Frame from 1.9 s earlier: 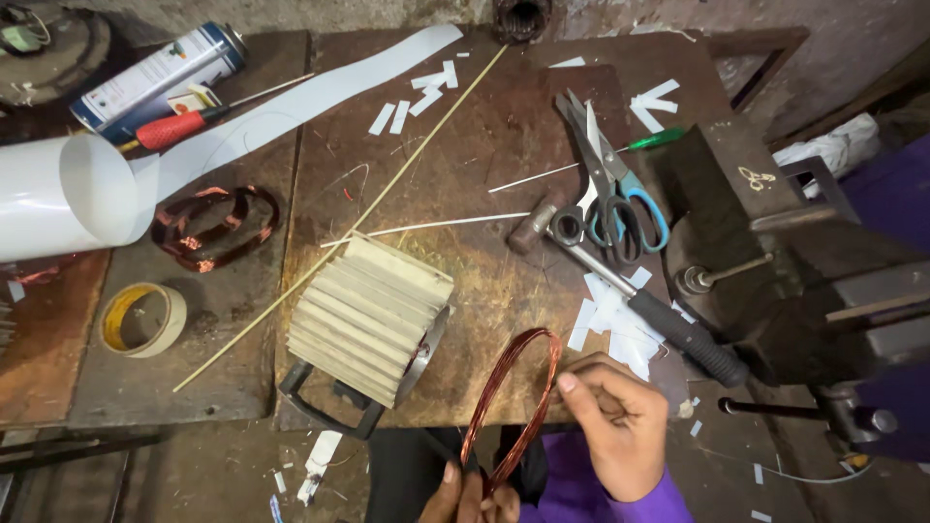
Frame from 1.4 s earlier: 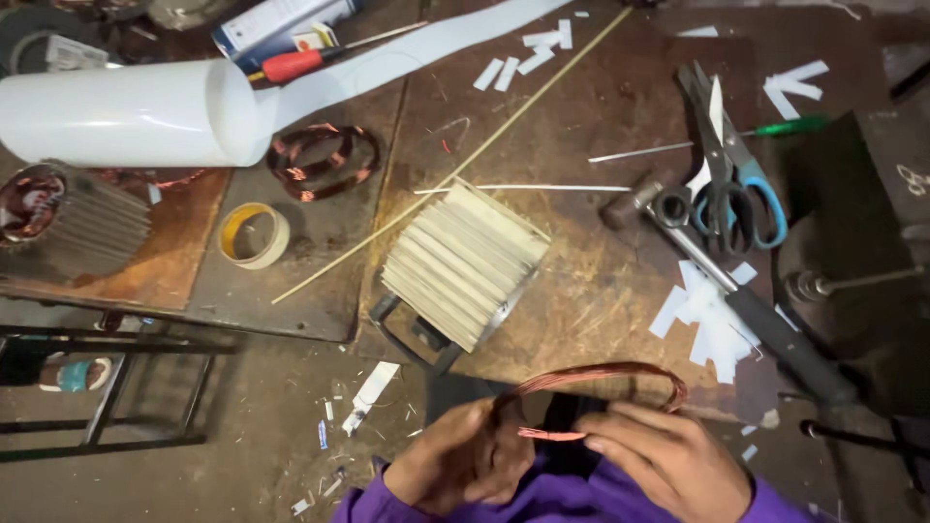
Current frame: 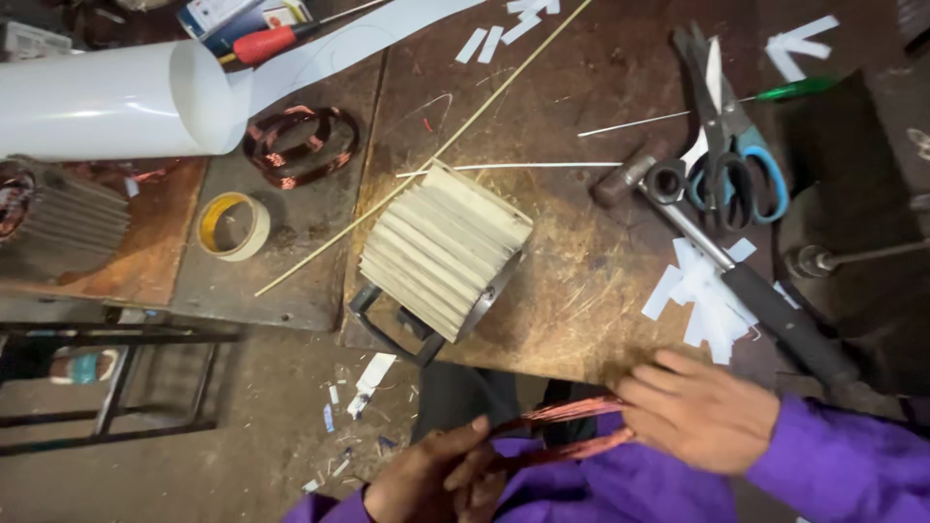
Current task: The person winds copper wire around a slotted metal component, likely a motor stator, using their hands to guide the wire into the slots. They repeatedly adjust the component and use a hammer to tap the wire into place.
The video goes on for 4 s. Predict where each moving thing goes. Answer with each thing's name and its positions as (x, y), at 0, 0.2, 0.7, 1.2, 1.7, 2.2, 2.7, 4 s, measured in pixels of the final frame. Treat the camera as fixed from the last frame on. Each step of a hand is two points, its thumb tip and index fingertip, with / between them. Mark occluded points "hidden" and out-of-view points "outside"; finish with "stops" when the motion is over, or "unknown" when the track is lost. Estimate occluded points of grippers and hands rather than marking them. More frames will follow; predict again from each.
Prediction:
copper wire coil: (559, 431) (544, 448) (533, 338) (537, 307) (576, 286) (574, 315) (518, 299) hidden
cream finned motor stator housing: (443, 254) (443, 254) (443, 254) (433, 263) (421, 229) (439, 278) (430, 280) (424, 282)
left hand: (484, 417)/(453, 476) (487, 421)/(463, 482) (361, 375)/(395, 371) (417, 189)/(393, 172) (371, 205)/(357, 157) (405, 291)/(367, 220) (333, 267)/(360, 247) (355, 315)/(359, 257)
right hand: (620, 435)/(618, 406) (590, 476)/(592, 437) (524, 393)/(530, 386) (506, 355)/(512, 345) (553, 331)/(536, 328) (573, 366)/(573, 344) (522, 347)/(536, 339) (468, 334)/(479, 309)

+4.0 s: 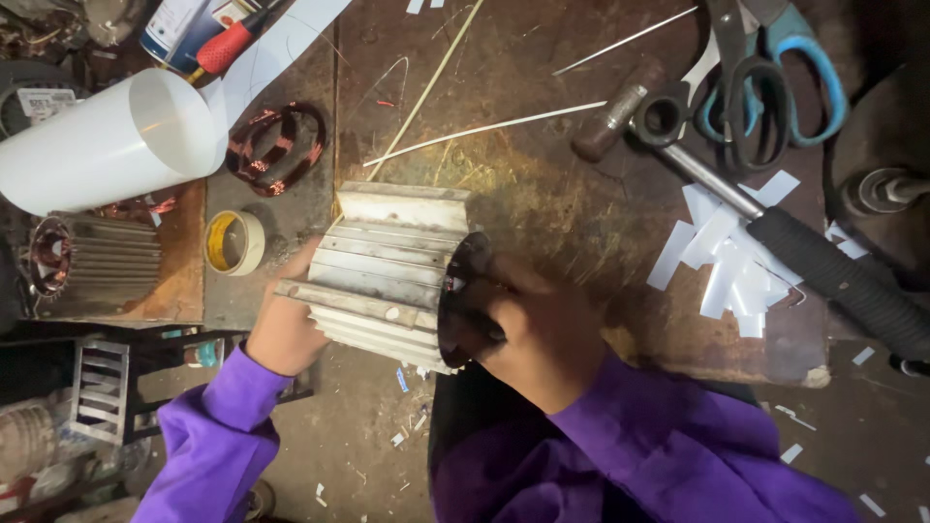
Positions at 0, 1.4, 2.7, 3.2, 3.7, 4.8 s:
white insulation paper strip: hidden hidden (669, 406) (618, 441) (577, 442) hidden
left hand: (359, 307)/(350, 249) (359, 321)/(360, 289) (637, 442)/(639, 422) (610, 493)/(600, 431) (551, 443)/(538, 438) (352, 300)/(352, 254)
right hand: (456, 322)/(462, 296) (458, 329)/(459, 311) (702, 404)/(720, 380) (641, 448)/(643, 422) (603, 447)/(611, 437) (469, 332)/(469, 310)

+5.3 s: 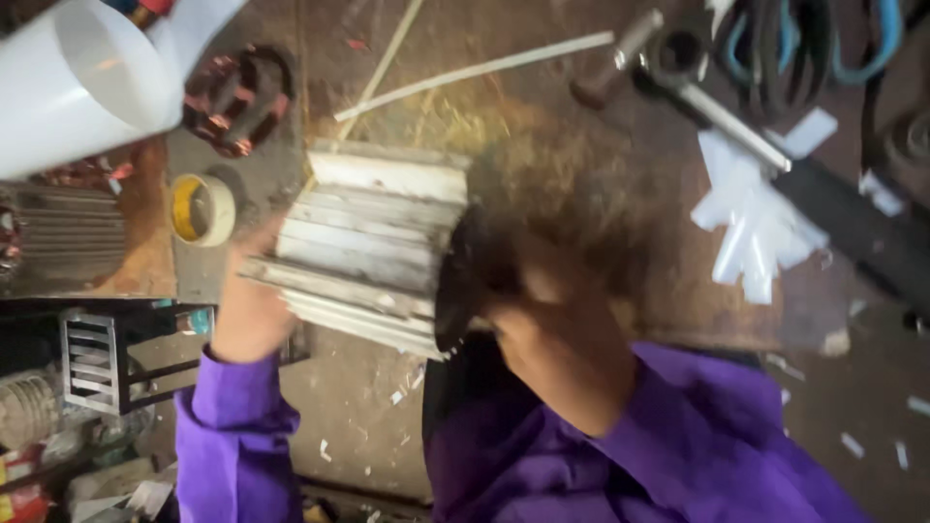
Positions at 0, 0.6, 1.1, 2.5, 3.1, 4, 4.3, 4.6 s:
copper wire coil: hidden (472, 278) (462, 298) (471, 276) (424, 280) (452, 268) stops
cream finned motor stator housing: (371, 251) (328, 258) (338, 257) (315, 253) (321, 255) (370, 248) stops
left hand: (322, 264)/(322, 222) (286, 233)/(307, 213) (263, 241)/(298, 219) (243, 238)/(280, 214) (224, 245)/(269, 209) (310, 265)/(309, 231) (305, 253)/(304, 224) (295, 245)/(301, 217)
right hand: (460, 311)/(454, 285) (456, 317)/(476, 259) (424, 334)/(441, 274) (477, 312)/(487, 272) (490, 341)/(509, 288) (477, 291)/(473, 261) (483, 283)/(480, 257) (487, 285)/(478, 259)

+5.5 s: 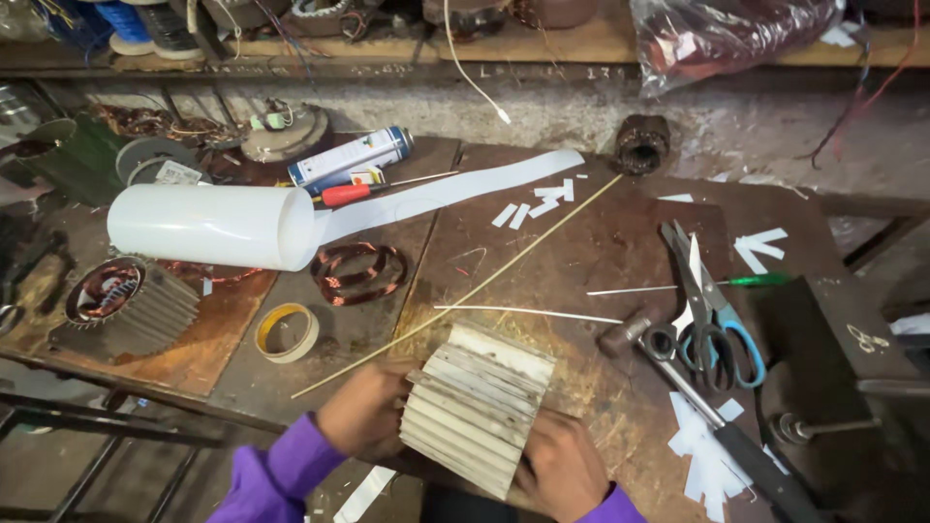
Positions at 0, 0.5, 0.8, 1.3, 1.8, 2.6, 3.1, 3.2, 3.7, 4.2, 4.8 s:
copper wire coil: hidden hidden (586, 423) (550, 453) (555, 463) (587, 389) (600, 385) (601, 387) (598, 386) (598, 392) hidden
cream finned motor stator housing: (474, 407) (530, 415) (515, 411) (495, 411) (499, 412) (512, 406) (527, 406) (528, 405) (528, 405) (524, 406) (513, 410)
left hand: (423, 417)/(444, 394) (479, 418)/(482, 410) (461, 409)/(474, 390) (423, 401)/(428, 377) (430, 400)/(434, 374) (459, 409)/(460, 388) (454, 404)/(468, 386) (452, 407)/(468, 387) (458, 405)/(468, 388) (453, 406)/(460, 391) (417, 424)/(430, 399)
right hand: (512, 462)/(501, 429) (563, 422)/(578, 401) (554, 429)/(555, 412) (538, 430)/(538, 410) (526, 421)/(531, 407) (559, 395)/(559, 341) (580, 419)/(561, 382) (582, 406)/(569, 368) (570, 407)/(563, 383) (569, 411)/(561, 379) (583, 434)/(595, 393)

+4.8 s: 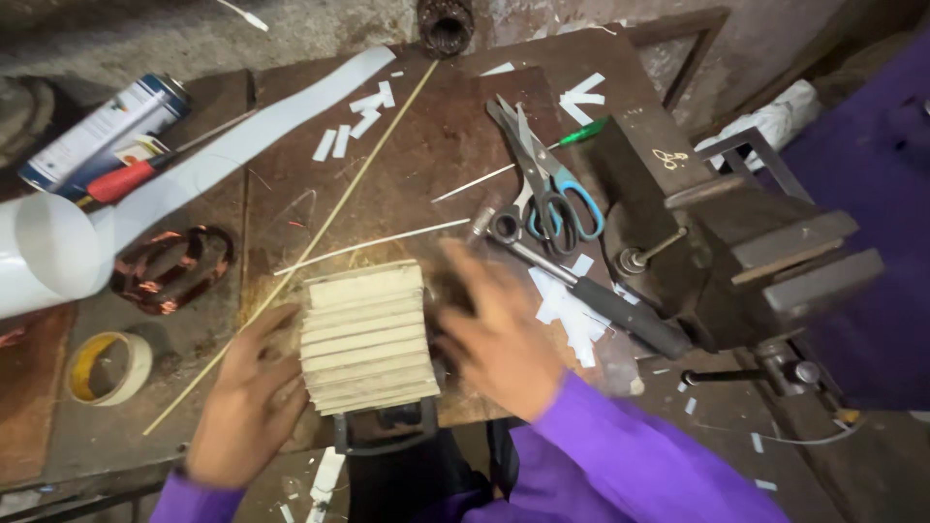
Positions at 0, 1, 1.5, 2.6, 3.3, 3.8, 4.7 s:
cream finned motor stator housing: (368, 340) (368, 340) (368, 340) (368, 340) (340, 347) stops
white insulation paper strip: hidden (582, 322) (559, 434) (462, 383) hidden hidden hidden
left hand: (296, 391)/(298, 362) (529, 431)/(519, 393) (553, 461)/(545, 434) (319, 459)/(311, 453) (303, 326)/(294, 299) (293, 325)/(293, 303) (285, 347)/(287, 316)
right hand: (447, 335)/(446, 293) (612, 352)/(611, 338) (563, 444)/(565, 419) (466, 390)/(457, 388) (396, 344)/(396, 332) (397, 334)/(396, 315) (394, 336)/(420, 329)

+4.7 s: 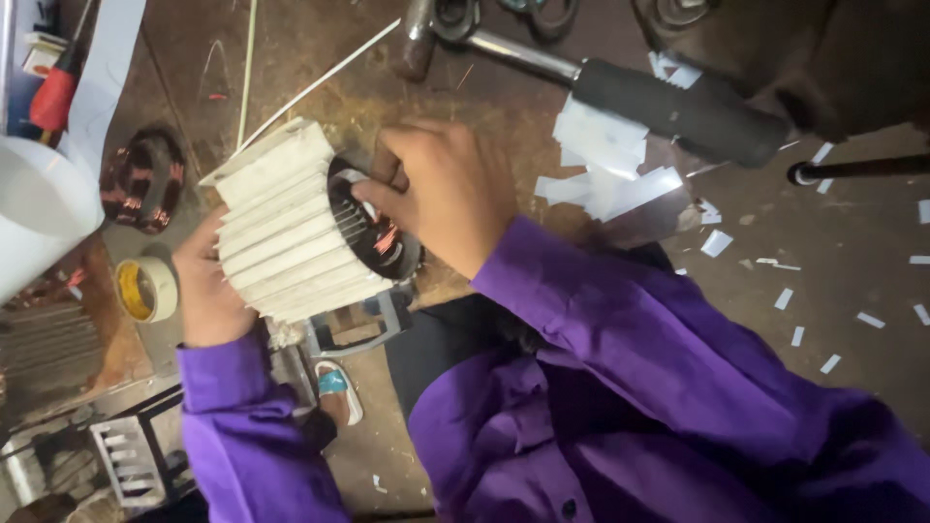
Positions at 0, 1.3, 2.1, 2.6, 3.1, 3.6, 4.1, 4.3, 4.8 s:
copper wire coil: (385, 237) (373, 277) (379, 258) (367, 266) (365, 255) hidden hidden hidden hidden
cream finned motor stator housing: (308, 225) (336, 183) (347, 175) (339, 174) (343, 171) (345, 166) (353, 165) (347, 166) (309, 194)
hammer with black grip: (578, 76) (578, 76) (578, 76) (578, 76) (578, 76) (578, 76) (578, 76) (578, 76) (589, 47)
left hand: (269, 232)/(259, 196) (396, 287)/(368, 263) (393, 268)/(364, 247) (405, 272)/(367, 243) (390, 253)/(361, 233) (392, 255)/(370, 238) (399, 255)/(374, 243) (392, 252)/(367, 247) (289, 326)/(268, 309)
right hand: (363, 197)/(393, 180) (435, 259)/(426, 235) (450, 230)/(450, 208) (448, 240)/(440, 209) (437, 218)/(436, 201) (442, 210)/(433, 197) (454, 213)/(443, 200) (454, 212)/(443, 202) (572, 91)/(593, 47)

